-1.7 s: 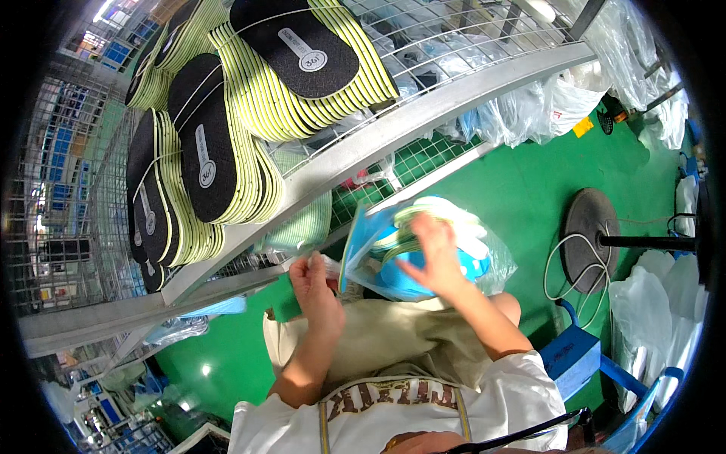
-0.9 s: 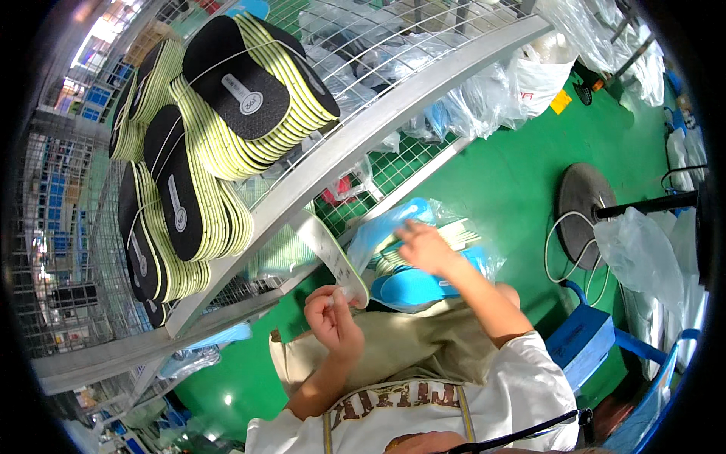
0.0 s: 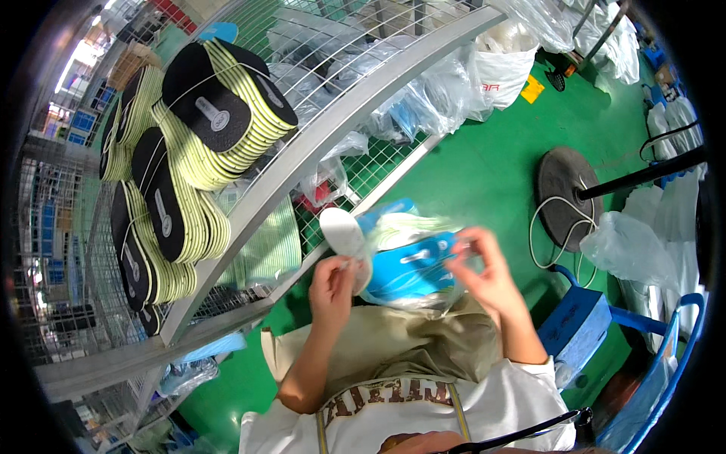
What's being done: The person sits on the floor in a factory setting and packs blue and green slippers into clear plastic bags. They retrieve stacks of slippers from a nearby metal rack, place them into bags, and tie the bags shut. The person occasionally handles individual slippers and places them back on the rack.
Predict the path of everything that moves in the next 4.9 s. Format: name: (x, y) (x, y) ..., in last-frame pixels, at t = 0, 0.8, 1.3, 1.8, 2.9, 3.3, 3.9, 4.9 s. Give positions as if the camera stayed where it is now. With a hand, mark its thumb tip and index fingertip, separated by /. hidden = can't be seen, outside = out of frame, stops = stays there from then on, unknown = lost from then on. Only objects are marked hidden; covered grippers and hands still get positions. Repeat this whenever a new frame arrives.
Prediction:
large clear bag of blue and green insoles: (408, 259) (415, 247) (415, 251) (419, 251) (405, 282) (411, 284) (410, 275) (408, 274)
white-backed insole with handwriting: (345, 243) (332, 250) (355, 241) (364, 238) (357, 243) (356, 242) (363, 236) (376, 244)
left hand: (352, 270)/(348, 267) (376, 277)/(376, 275) (408, 264)/(406, 249) (433, 283)/(427, 246) (422, 279)/(418, 279) (413, 278)/(411, 281) (385, 281)/(387, 276) (382, 261)/(377, 271)
right hand: (451, 271)/(461, 241) (378, 274)/(373, 260) (415, 251)/(411, 246) (408, 291)/(386, 280) (431, 254)/(428, 275) (414, 255)/(409, 248) (445, 252)/(443, 243) (443, 241)/(451, 251)

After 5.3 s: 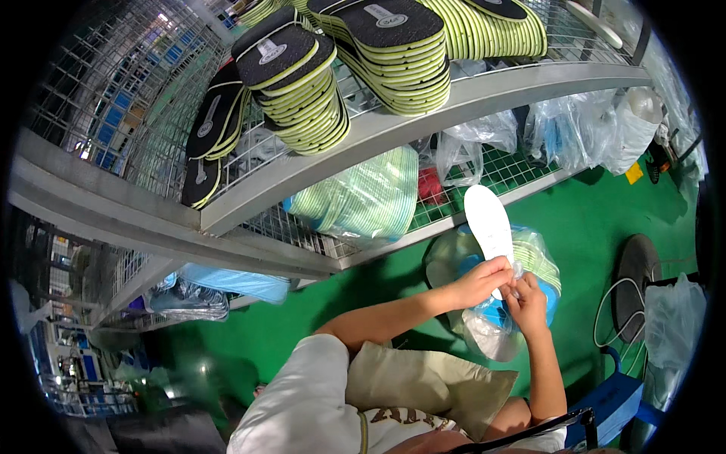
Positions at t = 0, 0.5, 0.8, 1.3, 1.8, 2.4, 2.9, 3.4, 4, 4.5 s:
white-backed insole with handwriting: (489, 230) (492, 232) (494, 234) (495, 235) (495, 237) (495, 237) (494, 237) (486, 246) stops
knotted clear bag of blue and green insoles: (357, 195) (357, 195) (365, 191) (401, 290) (391, 299) (389, 303) (389, 311) (412, 300) stops
left hand: (507, 274)/(508, 279) (323, 133)/(311, 124) (342, 142)/(322, 129) (366, 251)/(347, 243) (394, 320)/(385, 312) (330, 334)/(350, 308) (405, 256)/(412, 244) (488, 259)/(500, 242) (500, 271)/(509, 251) (492, 273)/(489, 290)
right hand: (507, 290)/(510, 284) (514, 281)/(516, 279) (515, 280)/(517, 277) (519, 279)/(521, 276) (520, 280)/(522, 277) (522, 281)/(523, 280) (521, 287)/(521, 285) (500, 301)/(494, 298) (506, 286)/(505, 275) (526, 278)/(519, 283)

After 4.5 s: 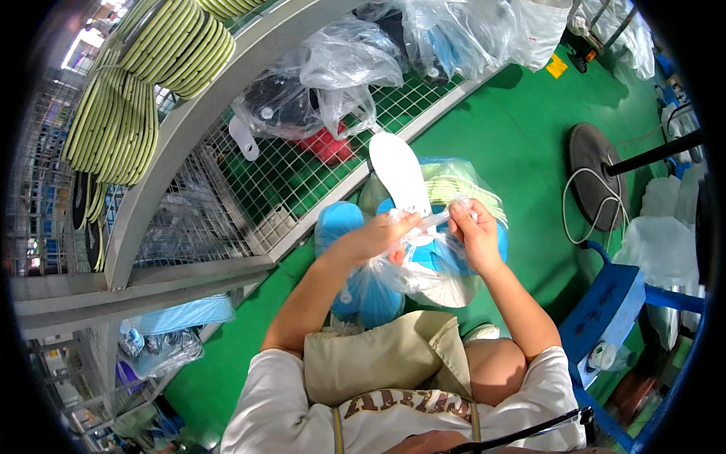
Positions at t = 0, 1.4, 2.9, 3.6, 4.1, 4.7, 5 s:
white-backed insole with handwriting: (402, 182) (403, 178) (408, 170) (414, 170) (416, 170) (413, 166) (409, 166)
left hand: (416, 214)/(423, 231) (435, 247)/(435, 242) (408, 235)/(399, 236) (397, 263)/(384, 267) (425, 232)/(429, 229) (428, 223)/(427, 205) (427, 221)/(425, 205)
right hand: (457, 206)/(452, 214) (418, 241)/(404, 241) (448, 189)/(439, 176) (469, 193)/(461, 188) (469, 198)/(463, 191) (434, 231)/(432, 197) (426, 235)/(428, 226)

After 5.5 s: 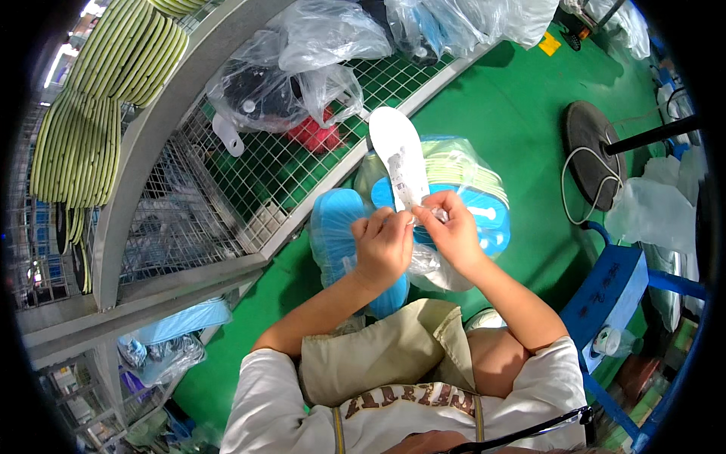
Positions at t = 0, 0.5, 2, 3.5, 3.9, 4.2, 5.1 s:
left hand: (409, 227)/(410, 214) (399, 228)/(405, 222) (406, 246)/(406, 245) (423, 239)/(436, 228) (417, 229)/(421, 226) (412, 227)/(416, 223) (425, 217)/(421, 221)
right hand: (421, 211)/(425, 209) (419, 233)/(417, 225) (426, 206)/(420, 170) (464, 247)/(475, 229) (457, 229)/(457, 222) (428, 259)/(434, 259) (429, 241)/(430, 248)

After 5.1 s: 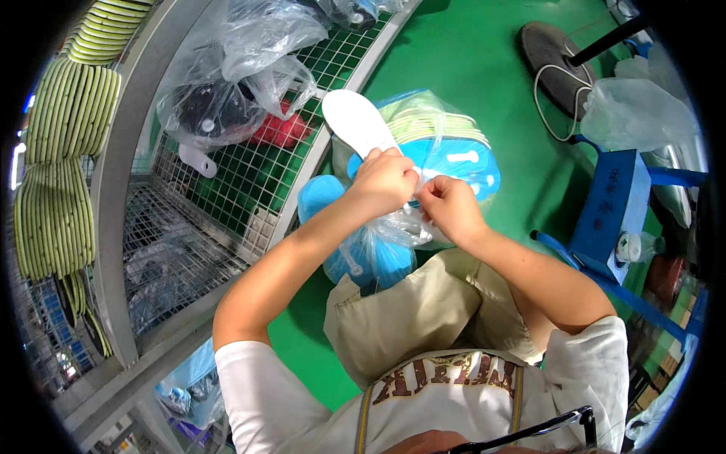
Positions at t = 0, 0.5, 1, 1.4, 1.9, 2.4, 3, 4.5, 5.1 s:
white-backed insole with handwriting: (362, 129) (360, 125) (362, 133) (364, 131) (362, 130) (363, 134) (367, 128) (355, 136) (353, 142)
left hand: (409, 173)/(408, 178) (416, 175)/(405, 184) (403, 188)/(404, 198) (406, 197)/(417, 201) (410, 184)/(413, 191) (410, 192)/(409, 187) (408, 181)/(403, 181) (400, 197)/(406, 186) (401, 189)/(404, 184)
right hand: (422, 196)/(424, 203) (416, 203)/(413, 208) (420, 200)/(416, 203) (423, 201)/(414, 195) (423, 193)/(416, 191) (409, 201)/(413, 212) (405, 209)/(401, 219) (407, 206)/(404, 197) (416, 202)/(413, 204)

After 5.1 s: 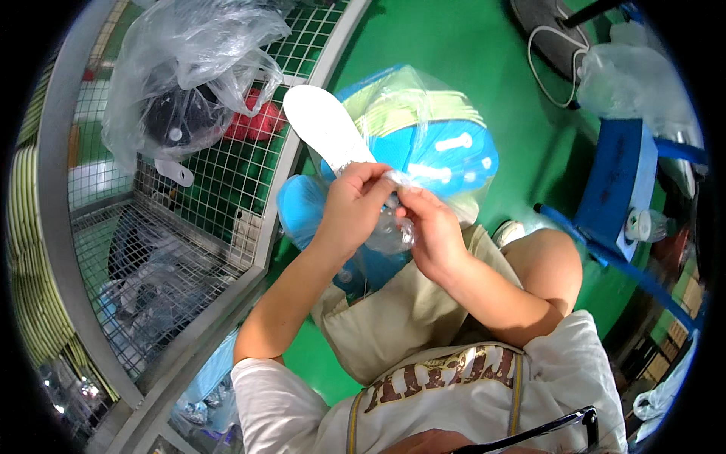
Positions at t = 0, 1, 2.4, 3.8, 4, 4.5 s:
large clear bag of blue and green insoles: (424, 138) (415, 142) (414, 154) (293, 188) (195, 193) (431, 67)
white-backed insole with handwriting: (329, 132) (328, 128) (327, 151) (178, 114) (113, 68) (351, 16)
knotted clear bag of blue and green insoles: (340, 236) (336, 234) (323, 261) (292, 227) (239, 239) (304, 204)
left hand: (388, 179)/(392, 172) (386, 174)/(388, 172) (426, 199)/(412, 221) (350, 249)/(361, 238) (294, 247)/(302, 234) (241, 175)/(206, 167)
right hand: (406, 191)/(404, 193) (402, 182)/(402, 172) (427, 197)/(392, 177) (351, 175)/outside unknown

